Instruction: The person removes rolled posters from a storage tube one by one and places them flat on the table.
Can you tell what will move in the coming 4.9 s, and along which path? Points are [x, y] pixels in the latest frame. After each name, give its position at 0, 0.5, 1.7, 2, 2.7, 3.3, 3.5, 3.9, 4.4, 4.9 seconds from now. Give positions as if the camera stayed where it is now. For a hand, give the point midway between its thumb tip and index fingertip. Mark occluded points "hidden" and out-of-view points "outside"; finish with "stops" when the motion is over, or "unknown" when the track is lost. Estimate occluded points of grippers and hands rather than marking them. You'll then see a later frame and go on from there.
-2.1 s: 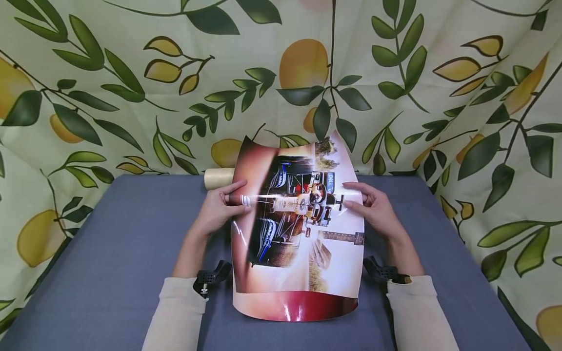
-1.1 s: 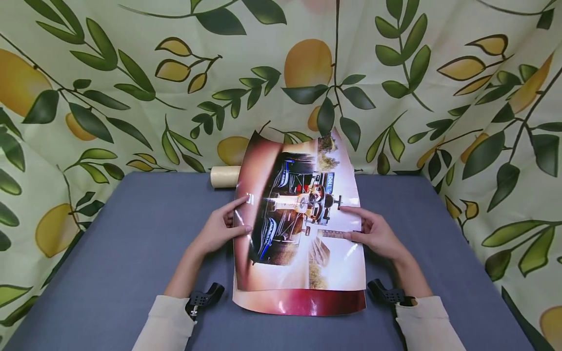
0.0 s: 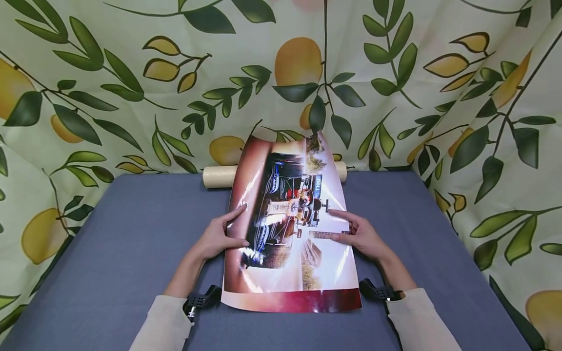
left hand: [249, 225] [250, 222] [251, 243] [250, 241] [248, 251] [249, 248] [248, 247] [247, 247] [252, 258] [246, 230]
right hand: [335, 225] [336, 224] [333, 235] [334, 235] [332, 247] [336, 248] [336, 248] [338, 247] [340, 223] [333, 196]

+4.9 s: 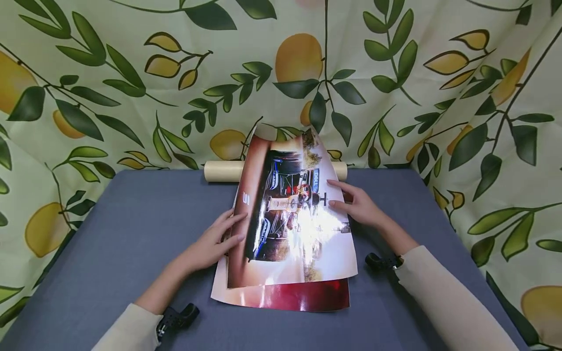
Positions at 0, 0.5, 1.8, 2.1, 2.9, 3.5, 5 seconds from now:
glossy race car poster: [290, 208] [290, 208] [288, 206] [289, 209] [292, 211] [293, 215] [296, 220]
left hand: [246, 226] [251, 187] [246, 181] [246, 181] [247, 185] [253, 172] [253, 174]
right hand: [332, 193] [327, 176] [335, 179] [337, 177] [331, 168] [331, 169] [337, 173]

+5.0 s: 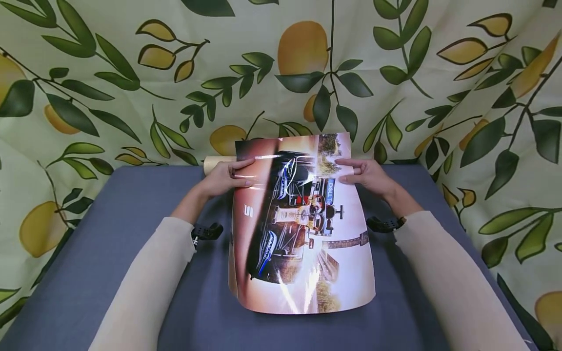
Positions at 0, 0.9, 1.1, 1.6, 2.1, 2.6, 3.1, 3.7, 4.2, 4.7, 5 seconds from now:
glossy race car poster: [299, 219] [294, 220] [293, 221] [299, 224] [301, 226] [299, 228] [295, 239] [294, 250] [289, 251] [287, 246] [287, 241]
left hand: [254, 171] [249, 170] [249, 170] [257, 166] [256, 158] [257, 161] [255, 174] [251, 189] [247, 192] [249, 198] [249, 197]
right hand: [342, 170] [341, 167] [341, 164] [338, 157] [342, 159] [342, 164] [340, 179] [334, 192] [333, 204] stops

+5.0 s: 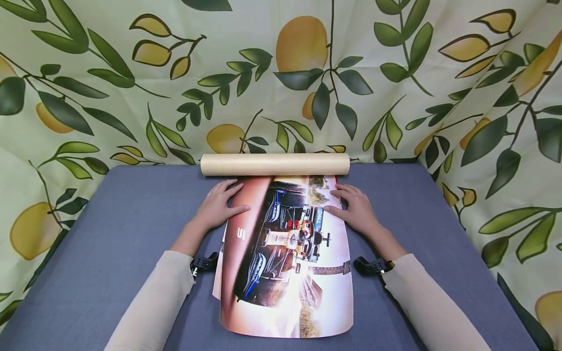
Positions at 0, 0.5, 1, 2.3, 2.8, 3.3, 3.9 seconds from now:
glossy race car poster: [286, 241] [286, 239] [286, 237] [290, 226] stops
left hand: [247, 197] [244, 203] [245, 210] [233, 213] [230, 213] [220, 198] [208, 175]
right hand: [332, 201] [333, 205] [334, 211] [338, 207] [338, 203] [348, 194] [349, 181]

